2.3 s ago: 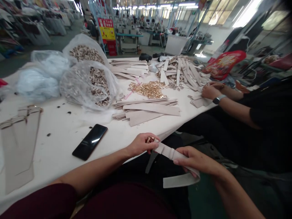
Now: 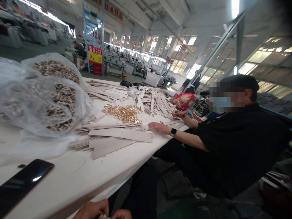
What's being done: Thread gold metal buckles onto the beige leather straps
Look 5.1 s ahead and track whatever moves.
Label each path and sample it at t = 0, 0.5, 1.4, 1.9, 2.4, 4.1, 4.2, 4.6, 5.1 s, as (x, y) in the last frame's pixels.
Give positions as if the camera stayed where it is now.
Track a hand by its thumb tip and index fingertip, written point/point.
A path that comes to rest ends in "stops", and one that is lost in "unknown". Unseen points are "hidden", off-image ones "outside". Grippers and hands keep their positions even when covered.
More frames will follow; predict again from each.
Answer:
gold metal buckle: hidden hidden (109, 208) outside (131, 171) (138, 142) (137, 142) (135, 142) (131, 164)
beige leather strap: hidden outside outside outside (146, 201) (141, 170) (141, 170) (139, 170) (143, 184)

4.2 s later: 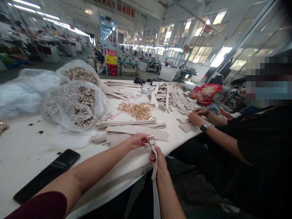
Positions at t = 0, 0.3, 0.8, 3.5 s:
gold metal buckle: (151, 139) (148, 139) (144, 160) (122, 209)
beige leather strap: (155, 167) (153, 167) (156, 182) outside
left hand: (151, 140)/(153, 138) (151, 138)/(151, 138) (145, 171)/(153, 163) outside/(132, 207)

